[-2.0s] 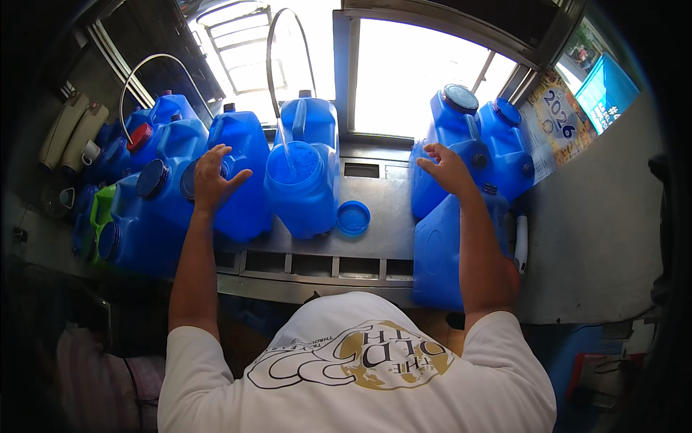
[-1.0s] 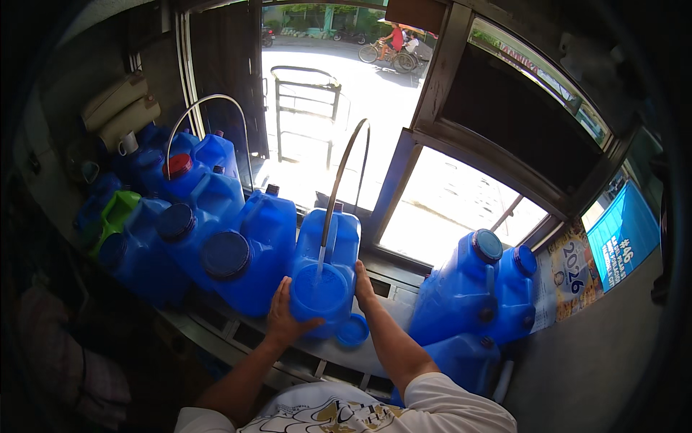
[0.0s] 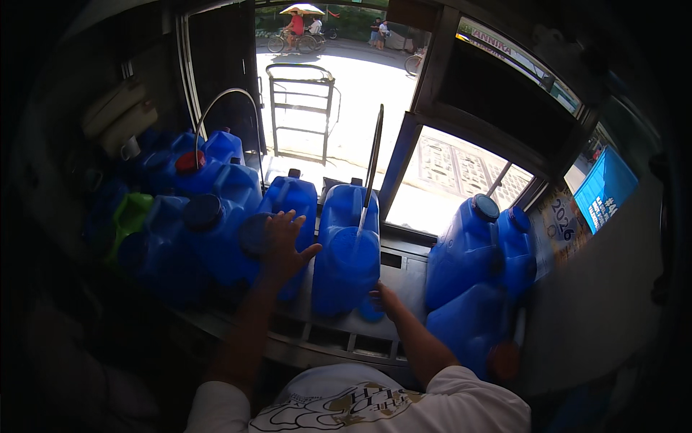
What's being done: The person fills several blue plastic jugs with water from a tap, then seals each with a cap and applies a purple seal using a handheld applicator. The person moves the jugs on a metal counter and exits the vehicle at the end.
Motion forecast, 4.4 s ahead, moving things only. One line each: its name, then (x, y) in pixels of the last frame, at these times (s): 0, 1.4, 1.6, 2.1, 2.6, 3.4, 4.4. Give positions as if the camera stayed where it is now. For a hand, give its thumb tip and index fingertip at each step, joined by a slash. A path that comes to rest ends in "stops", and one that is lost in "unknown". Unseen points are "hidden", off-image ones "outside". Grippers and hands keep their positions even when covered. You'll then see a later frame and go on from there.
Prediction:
left hand: (319, 251)/(298, 218) (289, 229)/(270, 210) (289, 229)/(271, 209) (288, 223)/(258, 204) (281, 221)/(254, 207) (275, 221)/(250, 208) (273, 221)/(249, 208)
right hand: (376, 277)/(370, 283) (348, 288)/(382, 257) (347, 287)/(382, 256) (347, 285)/(381, 254) (349, 289)/(374, 254) (360, 288)/(373, 255) (361, 301)/(361, 294)

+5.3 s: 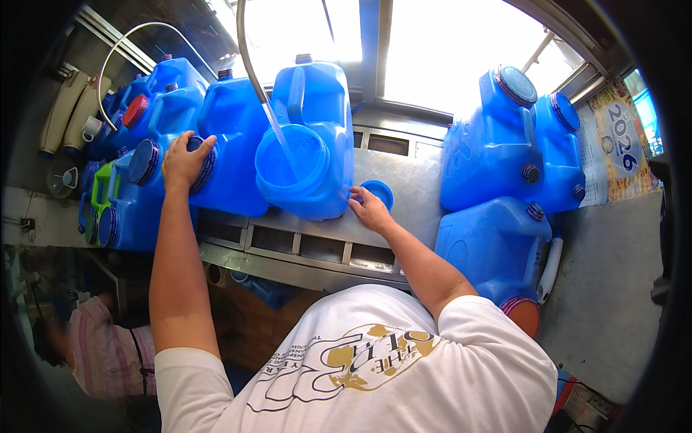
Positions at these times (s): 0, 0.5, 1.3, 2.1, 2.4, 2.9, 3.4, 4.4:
left hand: (212, 138)/(190, 133) (214, 138)/(190, 133) (206, 151)/(186, 143) (208, 151)/(188, 143) (213, 150)/(190, 143) (218, 146)/(194, 141) stops
right hand: (349, 201)/(352, 189) (352, 186)/(356, 176) (356, 121)/(368, 107) (350, 117)/(365, 105) (350, 115)/(368, 104) (350, 112)/(363, 105) (349, 113)/(362, 106) (355, 119)/(373, 109)

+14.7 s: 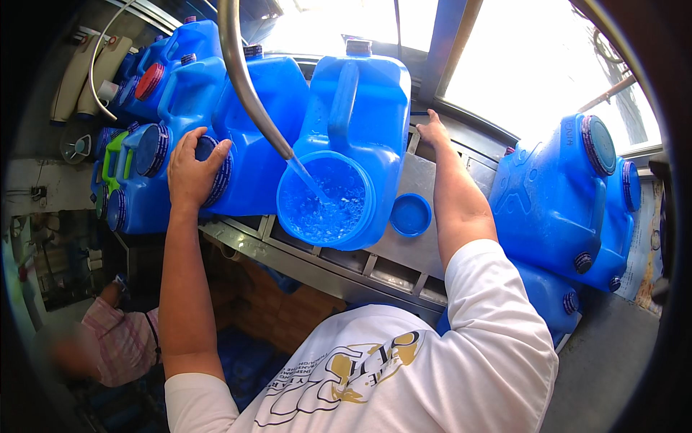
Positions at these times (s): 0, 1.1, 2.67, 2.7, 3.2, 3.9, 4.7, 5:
blue screw cap: (411, 215) (411, 215) (409, 228) (410, 229) (468, 175) (320, 196) (322, 194) (325, 190)
left hand: (227, 144)/(201, 131) (227, 148)/(201, 134) (231, 144)/(206, 131) (231, 144)/(206, 132) (244, 135)/(216, 116) (339, 228)/(317, 136) (325, 210)/(305, 135) (316, 202)/(294, 135)

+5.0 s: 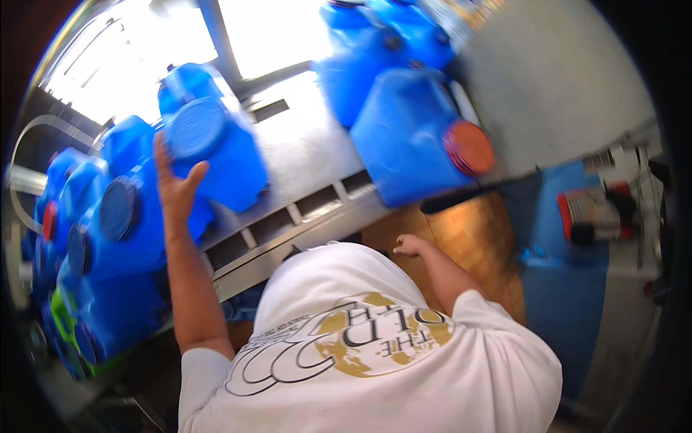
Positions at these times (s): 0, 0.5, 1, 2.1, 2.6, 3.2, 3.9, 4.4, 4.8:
purple plastic seal band: hidden hidden hidden hidden hidden hidden (327, 211) (226, 173) (206, 136)
left hand: (202, 161)/(163, 133) (141, 164)/(142, 147) (123, 171)/(134, 157) unknown
right hand: (393, 250)/(397, 241) (444, 209)/(445, 204) (452, 194)/(452, 188) (453, 179)/(451, 181) (452, 181)/(450, 182) (451, 189)/(451, 188) (339, 205)/(330, 202) (249, 150)/(251, 145) (230, 94)/(235, 90)

